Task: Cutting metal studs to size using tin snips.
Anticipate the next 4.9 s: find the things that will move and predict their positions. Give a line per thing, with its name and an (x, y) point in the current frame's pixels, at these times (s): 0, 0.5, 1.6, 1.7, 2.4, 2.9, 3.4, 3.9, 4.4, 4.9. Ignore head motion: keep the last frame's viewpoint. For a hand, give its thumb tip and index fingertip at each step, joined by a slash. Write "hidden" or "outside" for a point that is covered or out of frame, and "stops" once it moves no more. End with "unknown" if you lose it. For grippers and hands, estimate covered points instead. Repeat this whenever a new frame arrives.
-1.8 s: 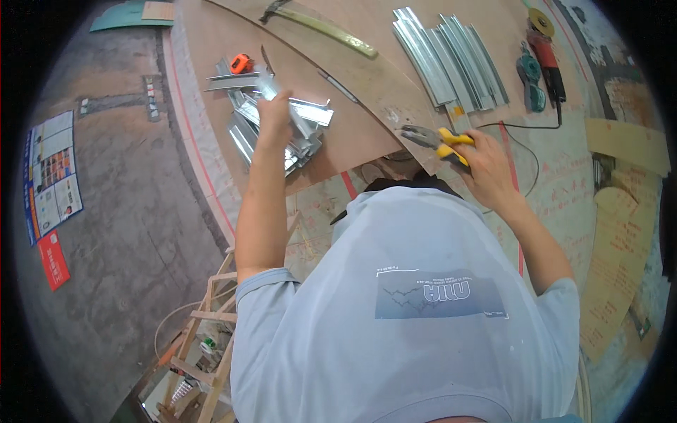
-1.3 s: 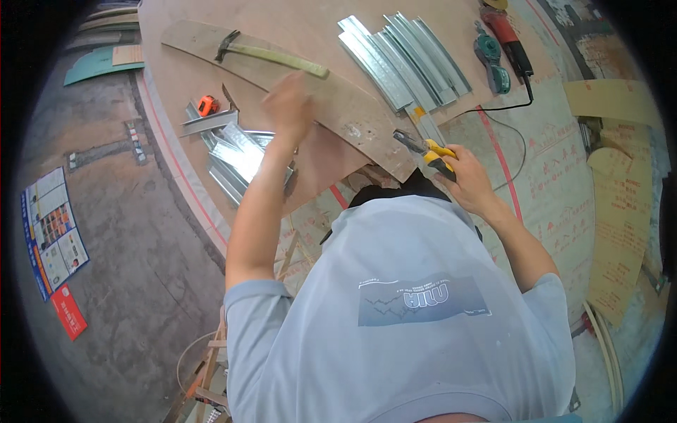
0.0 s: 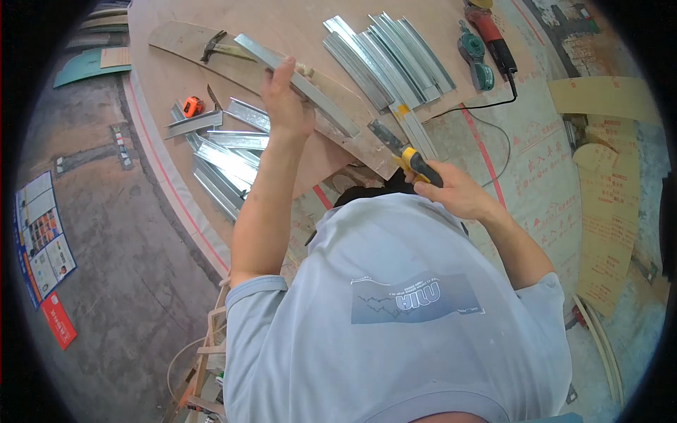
yellow and black handled pliers: (404, 153) (392, 160) (385, 159) (394, 157) (377, 161) (378, 168) (385, 166) (401, 166) (421, 157) (442, 157)
short galvanized metal stud: (299, 84) (297, 87) (283, 79) (253, 81) (246, 117) (251, 124) (257, 124) (243, 139) hidden hidden
left hand: (290, 61)/(289, 64) (280, 63)/(280, 67) (322, 85)/(300, 61) (273, 74)/(258, 55) (206, 106)/(225, 71) (211, 114)/(233, 77) (225, 111)/(245, 77) (250, 116)/(223, 114) (312, 97)/(317, 76) (351, 83)/(369, 77)
right hand: (416, 188)/(413, 182) (401, 196)/(404, 189) (400, 186)/(413, 186) (402, 183)/(414, 186) (394, 193)/(395, 180) (396, 199)/(397, 184) (396, 191)/(402, 183) (414, 189)/(425, 187) (425, 179)/(432, 181) (443, 175)/(443, 183)

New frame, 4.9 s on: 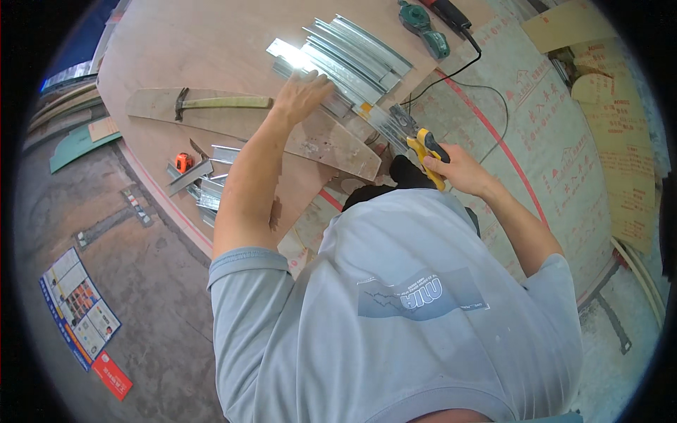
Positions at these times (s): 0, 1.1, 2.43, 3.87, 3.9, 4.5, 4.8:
yellow and black handled pliers: (419, 142) (370, 167) (366, 167) (347, 171) (346, 171) (351, 171) (353, 168)
short galvanized metal stud: (314, 89) (251, 142) (254, 140) (216, 175) (216, 176) (217, 180) (214, 183)
left hand: (314, 96)/(329, 84) (227, 112)/(234, 112) (233, 111)/(240, 110) (186, 164)/(189, 134) (185, 165)/(188, 134) (185, 171)/(190, 140) (178, 175)/(184, 145)
right hand: (424, 160)/(428, 167) (386, 197)/(396, 189) (380, 196)/(392, 188) (367, 199)/(377, 189) (368, 199)/(376, 188) (370, 195)/(376, 183) (369, 188)/(378, 181)

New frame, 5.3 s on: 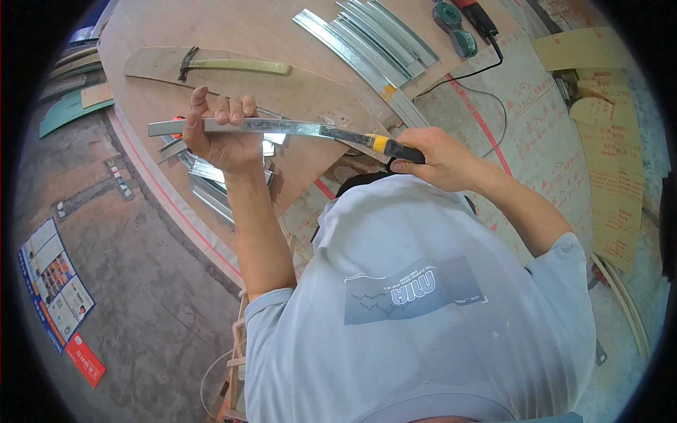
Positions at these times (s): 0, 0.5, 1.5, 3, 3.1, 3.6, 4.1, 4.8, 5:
yellow and black handled pliers: (377, 143) (375, 136) (352, 123) (346, 137) (363, 137) (429, 120) (441, 119) (391, 131) (391, 139)
short galvanized metal stud: (239, 125) (318, 112) (219, 115) (205, 113) (211, 139) hidden hidden hidden hidden
short galvanized metal stud: hidden hidden hidden hidden hidden hidden (354, 46) (281, 87) (249, 116)
left hand: (185, 123)/(198, 90) (343, 115)/(337, 78) (174, 127)/(173, 109) (166, 127)/(175, 121) (182, 128)/(181, 132) (324, 82)/(330, 62) (367, 49)/(359, 47) (280, 85)/(259, 67) (289, 109)/(302, 89)
right hand: (394, 167)/(399, 158) (398, 153)/(406, 149) (372, 134)/(376, 166) (364, 135)/(355, 165) (378, 133)/(366, 157) (432, 123)/(422, 136) (439, 138)/(434, 142) (403, 168)/(404, 164) (406, 173)/(411, 170)

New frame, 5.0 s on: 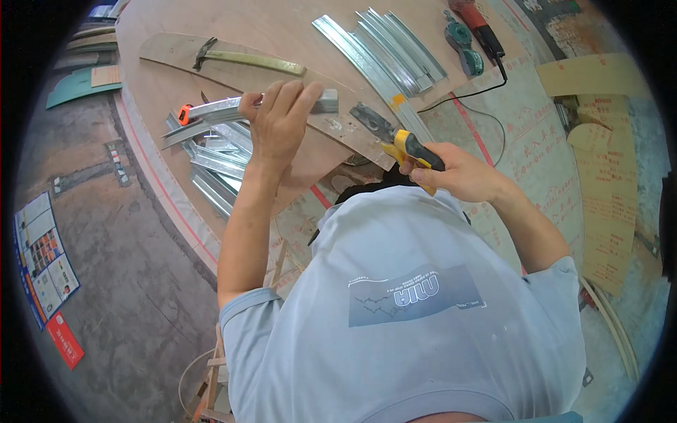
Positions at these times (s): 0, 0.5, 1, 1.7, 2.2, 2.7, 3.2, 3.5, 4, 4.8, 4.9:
yellow and black handled pliers: (398, 143) (390, 140) (386, 150) (388, 137) (399, 145) (393, 159) (395, 160) (384, 186) (418, 153) (442, 156) (444, 156)
short galvanized metal stud: (264, 106) (298, 69) (279, 91) (280, 75) (263, 111) (274, 117) (280, 114) (335, 108) (229, 153) hidden hidden
left hand: (303, 105)/(319, 86) (270, 89)/(219, 73) (282, 67)/(267, 72) (333, 77)/(299, 70) (224, 91)/(238, 79) (229, 93)/(249, 75) (235, 88)/(259, 71) (346, 97)/(362, 84) (233, 132)/(221, 130) (376, 56)/(388, 50) (384, 49)/(393, 43)
right hand: (410, 176)/(414, 174) (401, 177)/(413, 169) (397, 178)/(398, 164) (399, 160)/(411, 159) (410, 163)/(411, 169) (413, 182)/(411, 184) (407, 183)/(417, 191) (404, 201)/(418, 203) (428, 172)/(432, 175) (445, 174)/(445, 181) (447, 174)/(445, 180)

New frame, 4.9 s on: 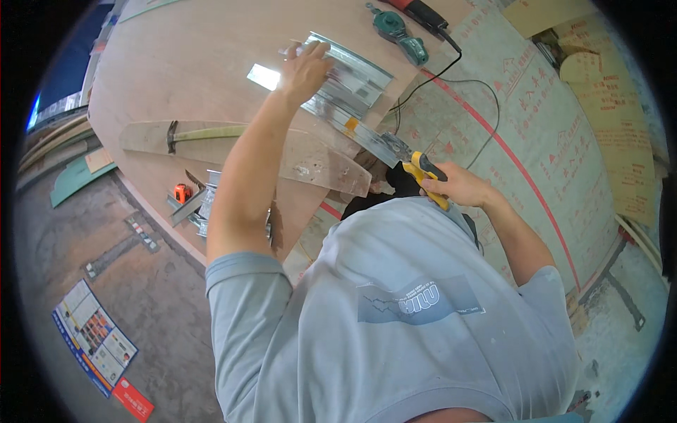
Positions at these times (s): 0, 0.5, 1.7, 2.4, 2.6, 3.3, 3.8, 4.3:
yellow and black handled pliers: (415, 166) (381, 147) (349, 182) (348, 187) (348, 185) (347, 183) (348, 164) (353, 191)
short galvanized metal stud: (323, 76) (265, 115) (233, 168) (232, 170) (233, 169) (235, 167) (262, 158) (241, 190)
left hand: (321, 75)/(327, 64) (279, 117)/(249, 86) (223, 153)/(207, 153) (224, 153)/(207, 154) (224, 152)/(208, 154) (227, 151)/(210, 152) (297, 145)/(251, 149) (196, 182)/(209, 166)
right hand: (421, 185)/(424, 189) (394, 175)/(399, 175) (366, 210)/(372, 196) (364, 213)/(367, 198) (364, 212)/(367, 197) (365, 209)/(367, 194) (370, 185)/(381, 175) (369, 209)/(377, 206)

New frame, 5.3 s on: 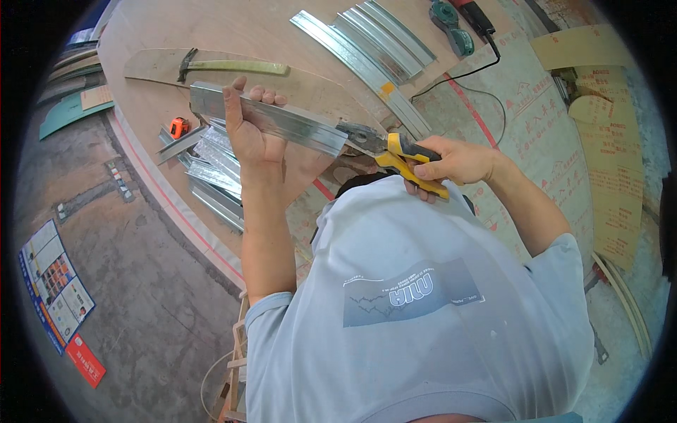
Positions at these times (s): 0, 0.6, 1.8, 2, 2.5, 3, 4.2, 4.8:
yellow and black handled pliers: (390, 151) (378, 180) (411, 48) (412, 53) (433, 96) (410, 122) (394, 127) (389, 130)
short galvanized metal stud: (270, 117) (322, 99) hidden hidden hidden hidden hidden hidden
short galvanized metal stud: hidden hidden (378, 52) (363, 86) (301, 75) (271, 99) (272, 76) (266, 92)
left hand: (224, 92)/(243, 81) (343, 99)/(345, 83) (296, 102)/(271, 76) (349, 101)/(357, 60) (324, 65)/(318, 75) (287, 103)/(280, 86) (250, 78)/(233, 76) (269, 70)/(258, 82)
right hand: (410, 173)/(414, 176) (400, 195)/(412, 194) (406, 70)/(415, 65) (413, 82)/(420, 78) (430, 125)/(429, 124) (425, 154)/(420, 148) (410, 156)/(411, 141) (405, 160)/(405, 144)

